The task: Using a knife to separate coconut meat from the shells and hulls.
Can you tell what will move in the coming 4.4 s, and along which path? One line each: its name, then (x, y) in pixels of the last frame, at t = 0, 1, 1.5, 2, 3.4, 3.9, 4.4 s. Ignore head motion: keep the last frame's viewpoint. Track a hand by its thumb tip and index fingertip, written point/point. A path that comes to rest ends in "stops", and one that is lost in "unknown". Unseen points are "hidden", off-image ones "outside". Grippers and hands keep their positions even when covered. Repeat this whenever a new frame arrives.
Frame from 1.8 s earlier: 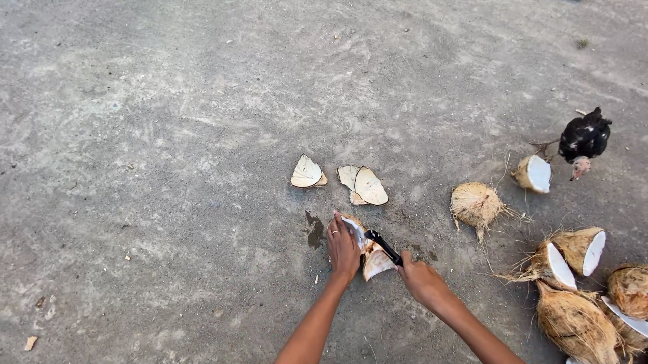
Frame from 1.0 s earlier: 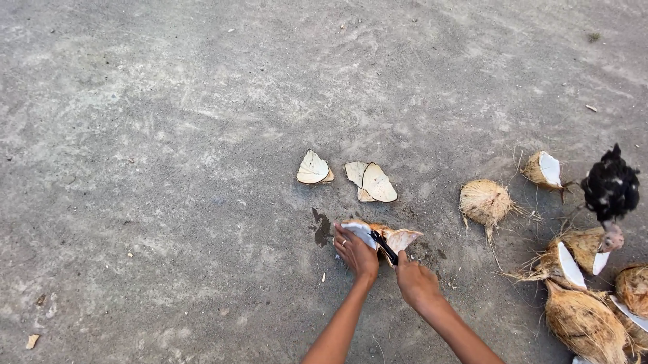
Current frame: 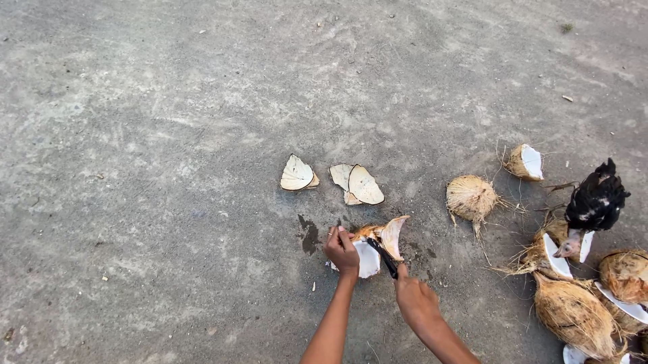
black knife: (389, 262) (397, 257) (405, 259) (398, 257) (380, 254) (422, 254) (449, 276)
split brown coconut shell: (378, 237) (382, 240) (384, 247) (376, 249) (366, 251) (405, 280) (405, 280)
large white coconut meat piece: (362, 259) (352, 253) (355, 259) (349, 256) (319, 248) (384, 272) (411, 281)
left hand: (340, 226)/(348, 235) (335, 214)/(338, 223) (352, 216)/(351, 226) (354, 214)/(353, 226) (318, 239)/(324, 245) (366, 268)/(374, 257) (411, 279)/(401, 261)
right hand: (397, 280)/(402, 282) (410, 254)/(402, 255) (409, 258)/(406, 249) (411, 256)/(401, 246) (384, 263)/(388, 266) (405, 275)/(407, 249) (438, 301)/(439, 286)

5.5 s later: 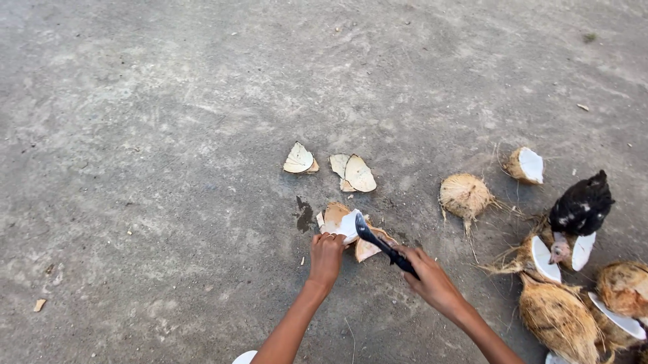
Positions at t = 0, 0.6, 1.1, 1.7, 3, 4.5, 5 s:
black knife: (391, 252) (386, 264) (393, 227) (451, 219) outside (466, 175) (396, 182)
split brown coconut shell: (354, 232) (354, 232) (354, 232) (354, 232) (272, 191) (254, 184) (254, 184)
large white coconut meat piece: (347, 226) (345, 225) (347, 236) (349, 238) outside hidden hidden
white coconut meat wedge: hidden hidden hidden (428, 237) outside hidden hidden
hairy coconut half: (465, 196) (465, 196) (465, 196) (465, 196) (465, 196) (462, 187) (386, 214)
left hand: (344, 247)/(343, 243) (340, 251)/(345, 243) (343, 246)/(342, 236) (347, 227)/(352, 224) (274, 200)/(280, 179) (385, 266)/(390, 247) (366, 197)/(375, 206)
right hand: (403, 276)/(396, 249) (412, 280)/(382, 257) (394, 257)/(398, 227) (431, 240)/(434, 231) outside (471, 185)/(475, 173) (406, 205)/(410, 201)

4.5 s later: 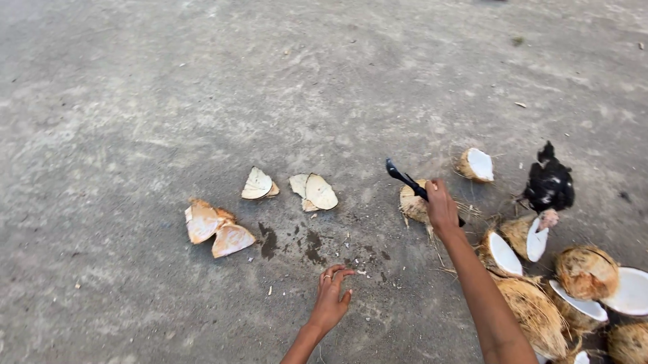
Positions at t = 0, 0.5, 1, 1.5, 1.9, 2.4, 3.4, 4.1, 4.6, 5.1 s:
black knife: (419, 190) (350, 206) (334, 220) (246, 222) (228, 259) (242, 255) (230, 267) (267, 258) (238, 271) (250, 263)
hairy coconut half: (418, 201) (345, 239) (213, 266) (208, 230) (215, 243) (208, 223) (165, 309) (177, 316) (226, 239) (247, 228)
pale triangular shell pieces: (258, 184) (258, 184) (258, 184) (258, 184) (258, 184) (258, 184) (258, 184) (234, 130) (226, 138) (226, 138)
left hand: (349, 294)/(351, 273) (322, 223)/(335, 230) (218, 275)/(212, 256) (170, 222)/(189, 235) (176, 234)/(198, 242) (174, 219)/(191, 230) (146, 258)/(138, 249) (203, 309)/(193, 292) (197, 225)/(214, 231) (217, 220)/(230, 234)
right hand: (425, 199)/(428, 188) (362, 229)/(365, 223) (341, 231)/(337, 219) (256, 239)/(253, 253) (239, 290)/(246, 277) (239, 278)/(244, 276) (243, 272)/(239, 284) (269, 268)/(264, 275) (250, 290)/(252, 296) (244, 288)/(250, 291)

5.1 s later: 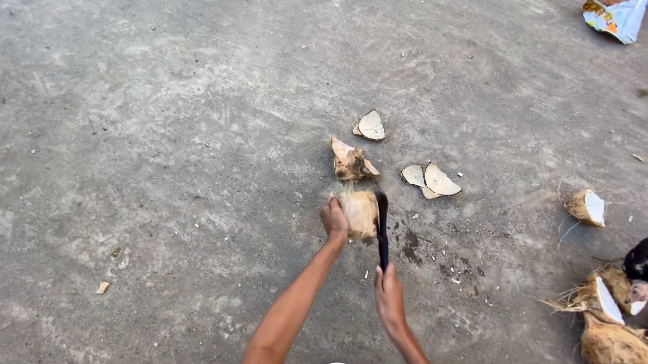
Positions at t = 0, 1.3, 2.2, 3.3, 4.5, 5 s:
black knife: (383, 245) (410, 270) (610, 296) (394, 275) (387, 280) (385, 277)
hairy coconut half: (358, 213) (385, 262) (345, 222) (344, 223) (363, 224) (362, 221)
left hand: (331, 200)/(339, 215) (363, 273)/(387, 256) (316, 201)/(328, 219) (345, 225)/(336, 199) (355, 237)/(341, 214) (351, 224)/(344, 204)
right hand: (379, 266)/(375, 270) (403, 293)/(397, 296) (512, 225)/(490, 232) (396, 292)/(396, 283) (388, 289)/(387, 281) (384, 287)/(383, 284)

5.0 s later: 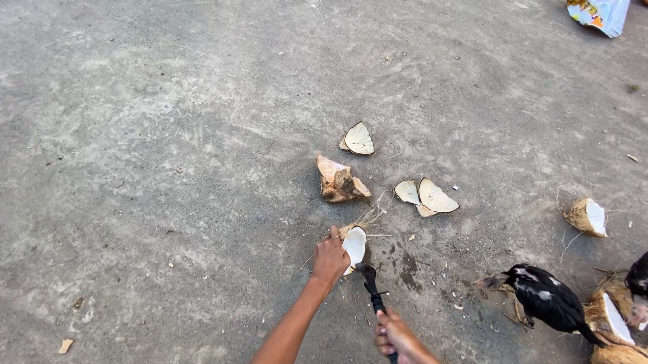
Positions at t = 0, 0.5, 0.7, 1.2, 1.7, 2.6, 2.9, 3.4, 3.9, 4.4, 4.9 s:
black knife: (378, 303) (380, 291) (381, 293) (378, 310) (365, 314) (367, 318) (394, 314) (383, 320) (387, 328) (371, 325) (377, 324)
hairy coconut half: (352, 247) (349, 244) (348, 246) (352, 260) (341, 261) (340, 263) (371, 258) (356, 269) (356, 280) (345, 274) (333, 271)
curved coconut fragment with meat and husk: hidden hidden hidden (329, 273) (313, 255) (305, 253) (249, 233) (288, 265) stops
left hand: (340, 250)/(332, 228) (335, 242)/(322, 220) (333, 243)/(320, 219) (323, 256)/(326, 244) (308, 254)/(317, 250) (293, 250)/(298, 246) (243, 232)/(256, 226) (325, 250)/(306, 221) (366, 257)/(353, 255) (355, 250)/(346, 247) (337, 243)/(328, 247)
right hand: (378, 315)/(376, 311) (377, 299)/(377, 305) (379, 301)/(378, 308) (382, 321)/(373, 328) (374, 324)/(362, 328) (376, 329)/(362, 332) (398, 326)/(383, 329) (389, 331)/(377, 334) (389, 338)/(384, 343) (374, 338)/(367, 345) (378, 346)/(380, 345)

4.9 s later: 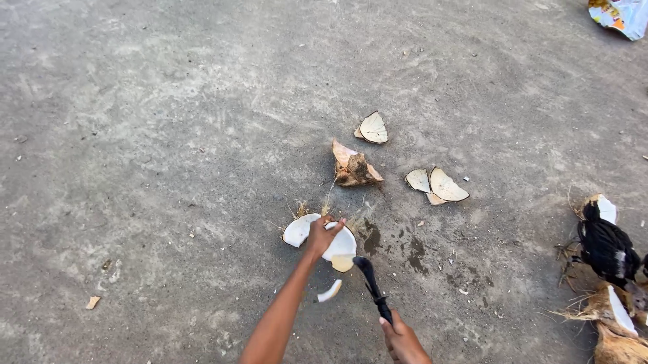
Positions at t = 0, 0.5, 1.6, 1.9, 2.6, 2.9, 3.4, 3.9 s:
black knife: (381, 301) (413, 293) (407, 269) (372, 280) (367, 292) (410, 259) (388, 291) (397, 304)
hairy coconut half: (340, 246) (348, 226) (351, 236) (351, 236) (352, 233) (379, 198) (385, 201) (385, 201)
curved coconut fragment with meat and husk: (299, 230) (299, 230) (299, 230) (299, 230) (295, 231) (309, 260) (332, 249) (356, 253)
small white coconut meat chunk: (330, 291) (349, 288) hidden hidden hidden hidden hidden hidden
left hand: (346, 222)/(336, 226) (355, 231)/(343, 214) (442, 310)/(446, 298) (292, 230)/(271, 221) (280, 226)/(278, 213) (303, 244)/(319, 225) (324, 253)/(308, 236) (342, 242)/(343, 231)
right hand: (381, 322)/(382, 321) (409, 304)/(404, 306) (402, 286)/(395, 279) (372, 291)/(370, 291) (371, 302)/(370, 293) (406, 273)/(406, 277) (393, 302)/(387, 307) (403, 312)/(397, 319)

